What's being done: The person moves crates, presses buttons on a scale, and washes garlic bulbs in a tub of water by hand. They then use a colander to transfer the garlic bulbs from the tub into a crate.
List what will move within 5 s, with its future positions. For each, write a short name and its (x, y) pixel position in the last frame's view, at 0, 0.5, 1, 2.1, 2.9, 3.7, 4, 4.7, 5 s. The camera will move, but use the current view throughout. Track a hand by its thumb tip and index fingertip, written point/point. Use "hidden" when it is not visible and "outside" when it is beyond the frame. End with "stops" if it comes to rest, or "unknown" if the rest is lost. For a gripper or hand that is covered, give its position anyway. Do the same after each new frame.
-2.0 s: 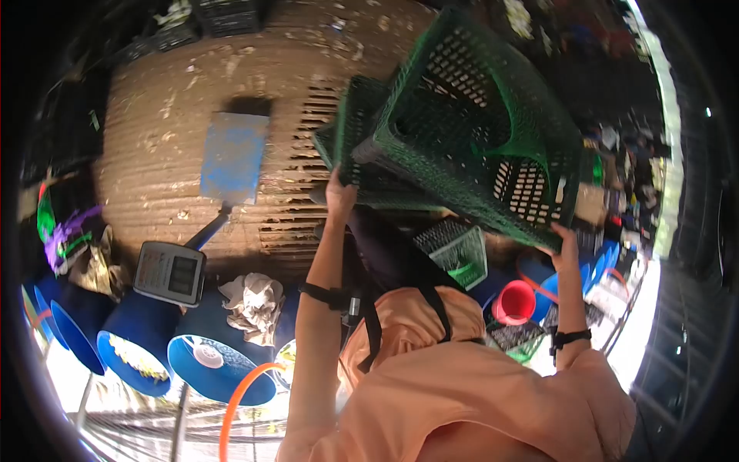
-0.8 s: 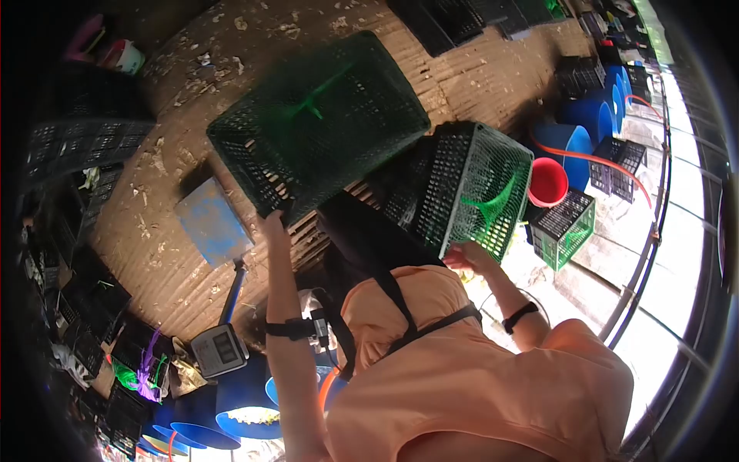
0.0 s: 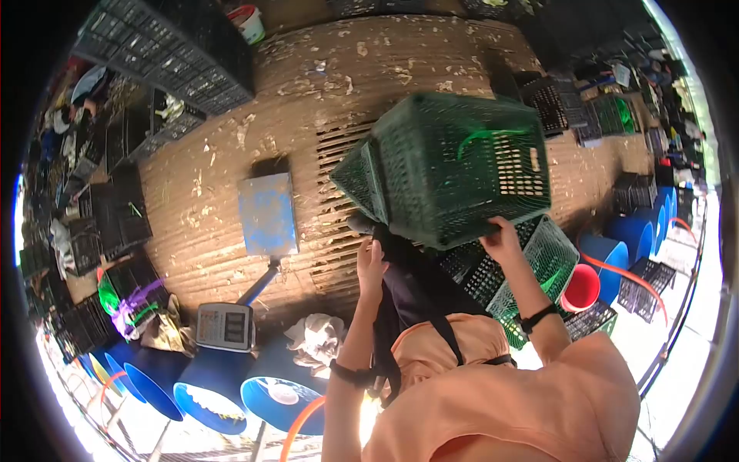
dark crate with green net lining: (462, 167) (487, 124) (506, 113) (526, 104) (449, 163) (336, 198) stops
dark crate with green net lining: hidden (400, 188) (437, 196) (397, 150) (354, 128) hidden hidden hidden hidden
blue platform scale: (268, 215) (268, 215) (268, 215) (268, 215) (268, 215) (261, 227) (263, 218) (258, 257) (255, 253)
left hand: (377, 241)/(368, 237) (403, 213)/(373, 211) (455, 233)/(434, 211) (353, 139)/(354, 119) (314, 279)/(315, 284) (277, 327)/(280, 325) (247, 361)/(256, 345) (263, 376)/(267, 361) (278, 368)/(281, 355)
right hand: (491, 216)/(488, 218) (498, 177)/(491, 170) (509, 161)/(504, 157) (535, 135)/(528, 130) (449, 189)/(444, 199) (235, 287)/(254, 283) (231, 299)/(237, 303) (192, 310)/(198, 317) (181, 297)/(185, 302)

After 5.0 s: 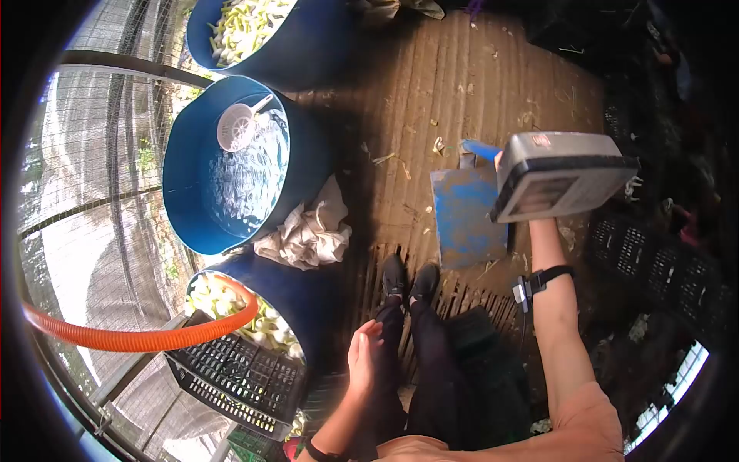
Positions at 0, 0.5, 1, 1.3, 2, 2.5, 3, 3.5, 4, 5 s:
black plastic crate: (237, 375) (237, 375) (237, 375) (237, 375) (237, 375) (237, 375) (237, 375) (237, 375) (237, 375) (221, 407)
left hand: (361, 333)/(373, 322) (366, 333)/(376, 328) (377, 336)/(385, 332) (380, 336)/(387, 333) (395, 339)/(397, 334) (411, 346)/(411, 339) (416, 351)/(415, 344) (415, 358)/(414, 350) (349, 376)/(356, 367) (288, 431)/(288, 423)
right hand: (528, 149)/(516, 145) (534, 97)/(523, 89) (527, 76)/(515, 68) (540, 100)/(530, 89) (581, 153)/(572, 151) (595, 122)/(588, 120) (596, 124)/(586, 120) (597, 123)/(587, 118) (580, 171)/(577, 189) (257, 412)/(255, 400)

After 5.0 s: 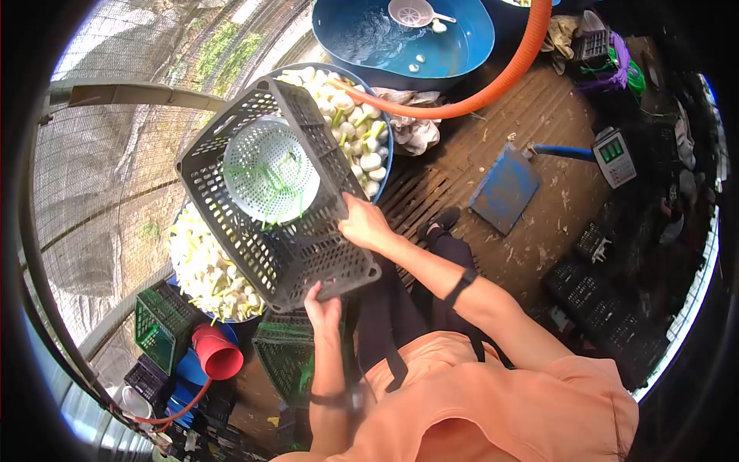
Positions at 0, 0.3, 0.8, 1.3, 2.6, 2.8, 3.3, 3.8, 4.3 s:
black plastic crate: (279, 196) (317, 240) (462, 220) (462, 198) (425, 182) stops
white round colander: (271, 170) (326, 209) (463, 195) (467, 187) (436, 195) stops
left hand: (317, 282)/(316, 273) (329, 348)/(317, 334) (405, 307)/(389, 295) (376, 290)/(369, 283) (374, 252)/(357, 244) (342, 215)/(306, 201) (301, 174)/(275, 161) (303, 169)/(279, 160) (229, 154)/(205, 146)
right hand: (346, 220)/(349, 205) (385, 300)/(390, 276) (482, 282)/(480, 267) (467, 245)/(469, 242) (442, 203)/(444, 198) (408, 174)/(410, 155) (296, 151)/(294, 120) (298, 149)/(290, 124) (284, 138)/(278, 120)

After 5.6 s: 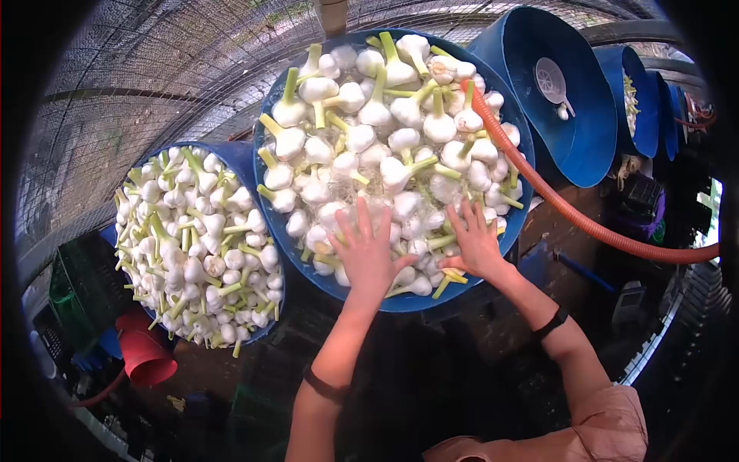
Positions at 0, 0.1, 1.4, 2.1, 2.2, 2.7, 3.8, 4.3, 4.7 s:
dark crate with green net lining: (271, 398) (271, 398) (271, 398) (271, 398) (271, 398) (271, 398) (283, 430) (263, 424) (260, 418)
left hand: (407, 248)/(388, 207) (410, 257)/(403, 221) (402, 268)/(398, 265) (385, 272)/(372, 250) (392, 282)/(375, 263) (379, 353)/(358, 333) (320, 451)/(328, 446) (303, 445)/(306, 443) outside
right hand: (437, 256)/(447, 206) (442, 236)/(452, 211) (437, 250)/(441, 227) (405, 256)/(402, 231) (402, 274)/(407, 236) (453, 250)/(453, 225) (330, 438)/(323, 429) (304, 436)/(297, 427) (264, 395)/(252, 358)

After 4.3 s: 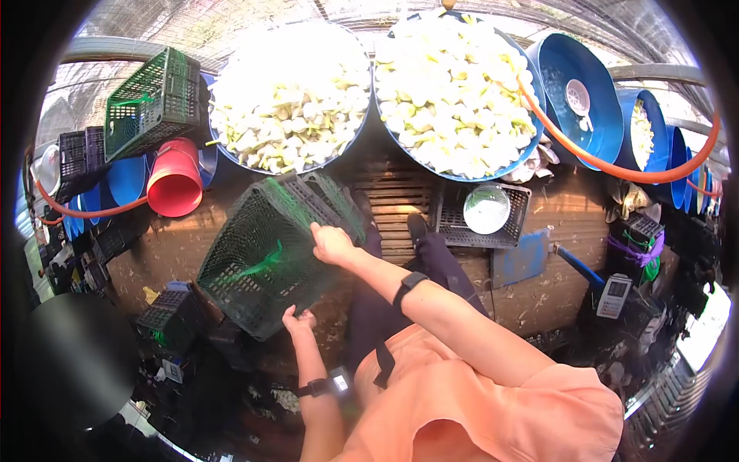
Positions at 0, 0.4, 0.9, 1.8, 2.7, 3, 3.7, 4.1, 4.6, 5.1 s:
dark crate with green net lining: (268, 256) (274, 240) stops
left hand: (292, 303)/(295, 303) (255, 301)/(243, 294) (278, 139)/(250, 107) (283, 125)/(285, 115) (249, 135)/(236, 126) stops
right hand: (321, 245)/(319, 235) (323, 168)/(335, 132) (293, 110)/(277, 76) (303, 110)/(301, 97) (285, 97)/(292, 87) (261, 67)/(254, 63) (266, 81)/(268, 79) (265, 81)/(261, 74) (301, 116)/(290, 97) (314, 118)/(307, 101)

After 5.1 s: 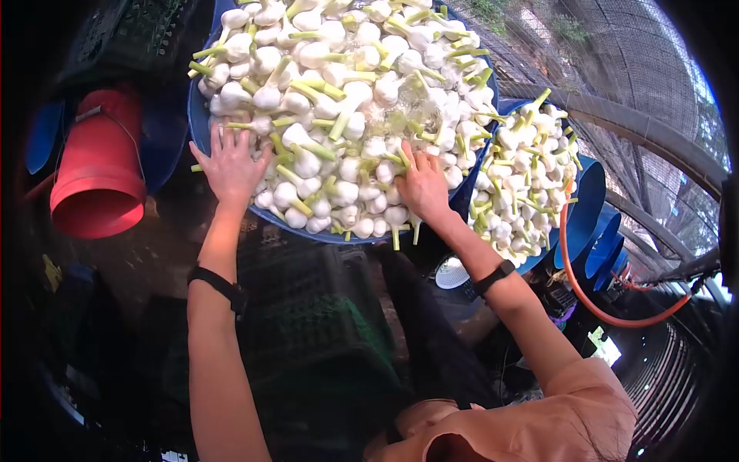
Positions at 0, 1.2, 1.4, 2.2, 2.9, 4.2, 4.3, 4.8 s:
white garlic bulb: hidden hidden (341, 214) (400, 191) (385, 182) hidden hidden hidden
white garlic bulb: hidden hidden hidden hidden hidden (363, 196) (359, 195) (430, 183)
right hand: (403, 178)/(405, 147) (351, 223)/(340, 206) (340, 221)/(339, 203) (387, 185)/(387, 186) (396, 171)/(379, 171) (376, 208)/(360, 190) (374, 208)/(361, 189) (448, 153)/(425, 166)

